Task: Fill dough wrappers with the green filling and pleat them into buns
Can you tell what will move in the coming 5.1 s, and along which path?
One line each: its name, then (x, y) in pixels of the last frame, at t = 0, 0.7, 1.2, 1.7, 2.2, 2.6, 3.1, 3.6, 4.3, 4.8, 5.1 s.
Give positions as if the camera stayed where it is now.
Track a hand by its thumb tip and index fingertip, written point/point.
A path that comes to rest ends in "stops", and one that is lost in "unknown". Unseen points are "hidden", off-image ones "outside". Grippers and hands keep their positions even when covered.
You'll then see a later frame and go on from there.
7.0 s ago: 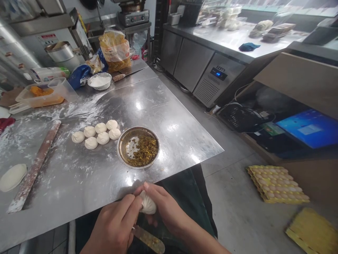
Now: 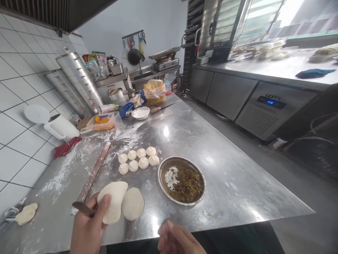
metal filling spatula with wooden handle: (86, 210) (156, 200) (168, 191) (178, 183) (175, 181) (190, 180) (198, 196) (175, 176) (176, 191) stops
round dough wrapper: (112, 201) (193, 251) outside (225, 230) (243, 218) (209, 188) (213, 194) (240, 203) (230, 216) (240, 215) (238, 208)
left hand: (107, 195)/(110, 191) (158, 211)/(158, 198) (171, 170)/(175, 171) (178, 184)/(182, 188) (176, 181)/(175, 181) (179, 186)/(193, 177) (179, 202)/(204, 193) (165, 184)/(171, 175) (174, 188)/(178, 193) (178, 190)/(179, 191) (174, 191)/(177, 191)
right hand: (168, 216)/(159, 232) (196, 245)/(181, 242) (246, 224)/(213, 218) (229, 208)/(208, 201) (248, 200)/(231, 192) (219, 174)/(208, 170) (228, 179)/(209, 174) (252, 192)/(232, 177) (230, 199)/(221, 192) (239, 198)/(228, 190) (240, 193)/(231, 184)

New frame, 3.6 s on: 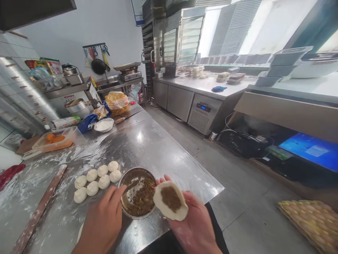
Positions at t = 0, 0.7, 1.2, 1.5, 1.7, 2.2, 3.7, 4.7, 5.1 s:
metal filling spatula with wooden handle: (128, 188) (129, 203) (130, 202) (128, 203) (130, 205) (128, 200) (142, 202) (129, 201) (131, 200)
round dough wrapper: (171, 200) (169, 213) (174, 210) (173, 203) (173, 208) (177, 205) (153, 198) (180, 212) (180, 212)
left hand: (117, 200)/(126, 187) (127, 202)/(132, 204) (131, 202)/(134, 202) (127, 204)/(132, 202) (129, 204)/(135, 204) (127, 201)/(130, 199) (130, 219)/(144, 205) (125, 198)/(132, 199) (129, 197)/(134, 197)
right hand: (177, 188)/(167, 178) (169, 197)/(163, 193) (174, 194)/(167, 189) (174, 189)/(170, 183) (173, 192)/(169, 186) (178, 189)/(172, 185) (165, 179)/(153, 179) (181, 196)/(176, 191) (181, 195)/(176, 192)

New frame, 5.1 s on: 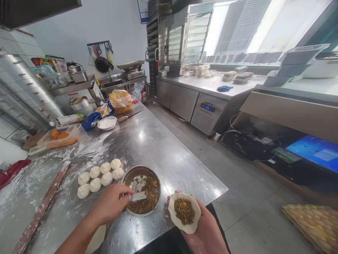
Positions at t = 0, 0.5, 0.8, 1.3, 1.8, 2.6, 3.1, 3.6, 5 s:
metal filling spatula with wooden handle: (135, 198) (137, 198) (137, 200) (142, 197) (143, 198) (156, 205) hidden hidden outside
round dough wrapper: (184, 212) (184, 214) (183, 213) (177, 213) (176, 212) (168, 201) (165, 210) outside outside
left hand: (132, 194)/(137, 195) (137, 195)/(140, 196) (137, 197)/(140, 197) (141, 196)/(144, 197) (141, 196)/(146, 197) (138, 215)/(156, 204) unknown
right hand: (185, 195)/(180, 192) (184, 199)/(180, 193) (184, 198)/(181, 194) (180, 194)/(169, 192) (177, 192)/(166, 191) (176, 182)/(164, 182) (174, 187)/(161, 189) (170, 246)/(154, 249) outside

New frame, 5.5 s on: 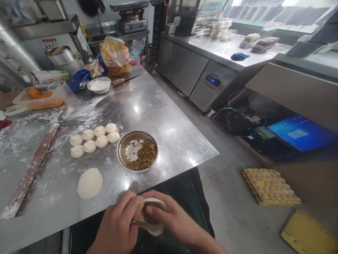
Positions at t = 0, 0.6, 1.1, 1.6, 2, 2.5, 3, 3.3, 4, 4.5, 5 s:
metal filling spatula with wooden handle: (144, 225) (152, 228) (153, 234) (147, 222) (150, 228) (149, 226) (152, 229) (154, 232) (152, 225) (150, 228) (152, 231)
round dough wrapper: (153, 216) (151, 212) (150, 209) (151, 208) (151, 209) (150, 207) (151, 206) (152, 205) (150, 204) (150, 208) (149, 210)
left hand: (137, 209)/(145, 197) (134, 215)/(148, 201) (137, 216)/(149, 206) (135, 206)/(146, 193) (134, 213)/(147, 197) (134, 214)/(149, 197) (135, 210)/(148, 196) (136, 213)/(150, 196) (137, 212)/(150, 195) (135, 210)/(146, 197) (136, 212)/(149, 198)
right hand: (146, 209)/(139, 202) (144, 206)/(141, 209) (145, 209)/(143, 214) (150, 201)/(140, 196) (146, 200)/(140, 204) (145, 210)/(139, 206) (148, 200)/(139, 200) (146, 205)/(140, 204) (146, 200)/(140, 204) (152, 187)/(141, 202) (149, 183)/(140, 202)

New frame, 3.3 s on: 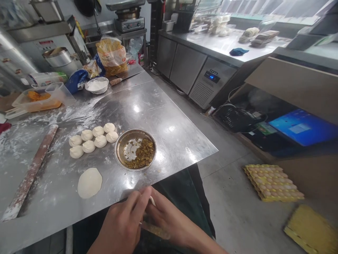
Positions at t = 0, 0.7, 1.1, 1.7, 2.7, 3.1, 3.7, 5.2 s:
metal filling spatula with wooden handle: (152, 229) (151, 222) (149, 225) (150, 228) (147, 233) (147, 233) (144, 241) (131, 245)
round dough wrapper: (151, 202) (148, 201) (148, 205) (147, 207) (147, 208) (147, 205) (147, 206) (146, 208)
left hand: (135, 211)/(149, 194) (135, 209)/(148, 193) (133, 208)/(145, 194) (134, 209)/(148, 196) (132, 210)/(145, 194) (128, 211)/(144, 197) (132, 216)/(143, 199) (131, 220)/(142, 206)
right hand: (144, 203)/(139, 202) (144, 198)/(139, 202) (150, 185)/(140, 199) (148, 181)/(139, 200) (145, 180)/(138, 204) (147, 178)/(137, 201) (146, 179)/(137, 202) (141, 182)/(135, 206)

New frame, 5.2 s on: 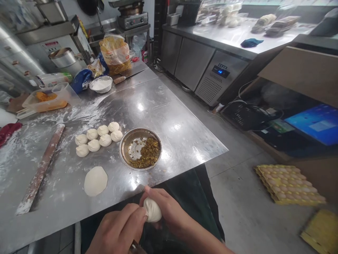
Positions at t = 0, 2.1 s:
metal filling spatula with wooden handle: (137, 248) (96, 163)
round dough wrapper: (152, 210) (96, 155)
left hand: (136, 221)/(148, 208) (92, 160)/(91, 152)

